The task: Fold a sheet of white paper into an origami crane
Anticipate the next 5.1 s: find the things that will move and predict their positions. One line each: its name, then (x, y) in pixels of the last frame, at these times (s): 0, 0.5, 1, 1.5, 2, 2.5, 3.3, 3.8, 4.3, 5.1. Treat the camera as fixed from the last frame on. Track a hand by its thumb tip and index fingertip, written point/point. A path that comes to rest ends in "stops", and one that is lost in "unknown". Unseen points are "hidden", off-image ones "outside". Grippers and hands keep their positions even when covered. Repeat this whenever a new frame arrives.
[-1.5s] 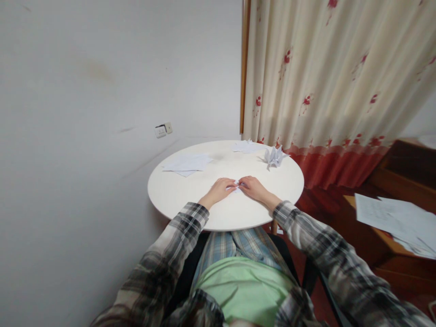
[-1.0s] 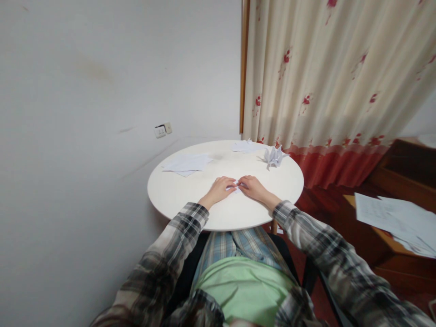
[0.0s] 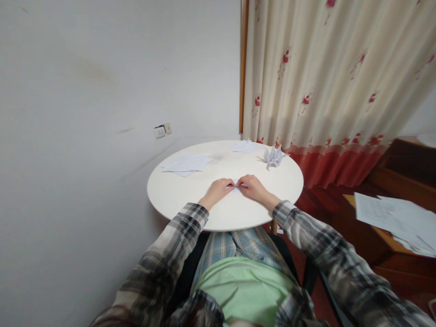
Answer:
left hand: (233, 188)/(235, 187) (233, 188)/(235, 188) (233, 187)/(236, 187) (233, 186)/(236, 185) (227, 186)/(234, 184) (223, 185)/(226, 183) (226, 189)/(226, 181) (224, 185)/(211, 179) (232, 185)/(233, 184) (234, 185)/(233, 185)

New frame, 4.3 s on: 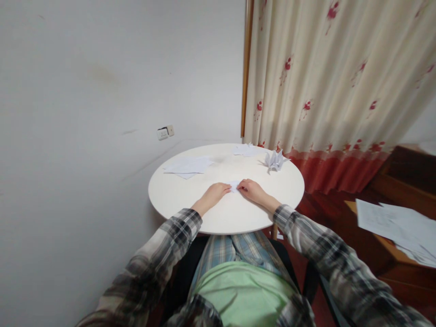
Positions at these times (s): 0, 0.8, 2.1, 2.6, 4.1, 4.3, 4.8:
folded white origami paper: (234, 186) (235, 184) (237, 170) (239, 177) (233, 179) stops
left hand: (231, 189)/(232, 188) (233, 189)/(232, 189) (235, 172)/(238, 174) (238, 171)/(239, 178) (237, 185)/(239, 177) (235, 185)/(237, 177) (234, 180)/(237, 180)
right hand: (241, 190)/(237, 190) (240, 189)/(237, 190) (249, 160)/(245, 166) (237, 171)/(237, 170) (238, 184)/(235, 181) stops

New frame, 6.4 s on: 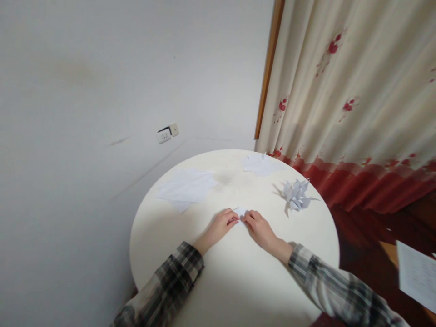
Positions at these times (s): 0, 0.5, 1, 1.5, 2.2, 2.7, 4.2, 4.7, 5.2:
left hand: (237, 221)/(239, 222) (238, 221)/(240, 222) (239, 220)/(241, 221) (239, 219)/(242, 221) (238, 218)/(240, 220) (236, 219)/(240, 219) (238, 218)/(240, 215) stops
right hand: (248, 222)/(242, 222) (248, 221)/(242, 215) (247, 219)/(243, 211) (248, 218)/(241, 212) (248, 218)/(241, 211) (247, 218)/(238, 211) (250, 214)/(244, 208) (250, 214)/(244, 212) (250, 216)/(246, 215)

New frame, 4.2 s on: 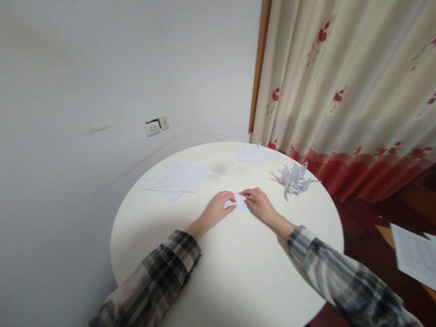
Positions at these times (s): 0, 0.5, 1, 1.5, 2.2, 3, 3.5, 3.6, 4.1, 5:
right hand: (247, 201)/(241, 196) (247, 201)/(241, 199) (247, 203)/(243, 202) (248, 203)/(242, 204) (248, 206)/(241, 209) (242, 209)/(241, 208) (242, 209)/(240, 208) stops

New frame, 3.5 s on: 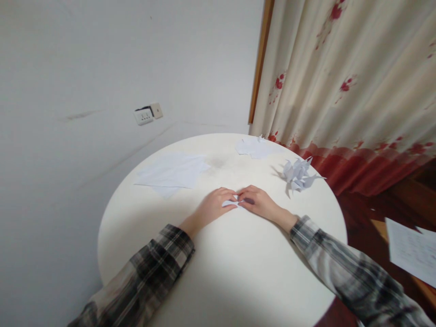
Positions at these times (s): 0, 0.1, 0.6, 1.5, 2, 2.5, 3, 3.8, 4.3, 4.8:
left hand: (237, 207)/(238, 203) (237, 207)/(237, 204) (236, 205)/(236, 204) (236, 205)/(238, 204) (234, 203)/(239, 201) (234, 204)/(239, 200) (233, 203)/(238, 200) (233, 203)/(234, 195) (232, 200)/(233, 199) (232, 201)/(233, 200)

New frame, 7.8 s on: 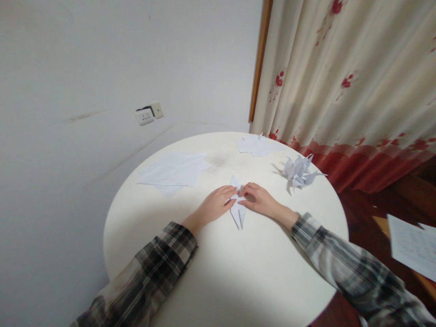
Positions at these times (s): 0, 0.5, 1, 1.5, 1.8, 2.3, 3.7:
left hand: (236, 201)/(240, 193) (236, 202)/(239, 192) (241, 212)/(237, 189) (241, 214)/(237, 187) (240, 216)/(237, 189) (240, 218)/(237, 190) unknown
right hand: (240, 203)/(240, 197) (239, 205)/(235, 194) (240, 222)/(232, 192) (239, 229)/(232, 191) (238, 208)/(233, 191) (238, 201)/(234, 187) (237, 203)/(236, 183)

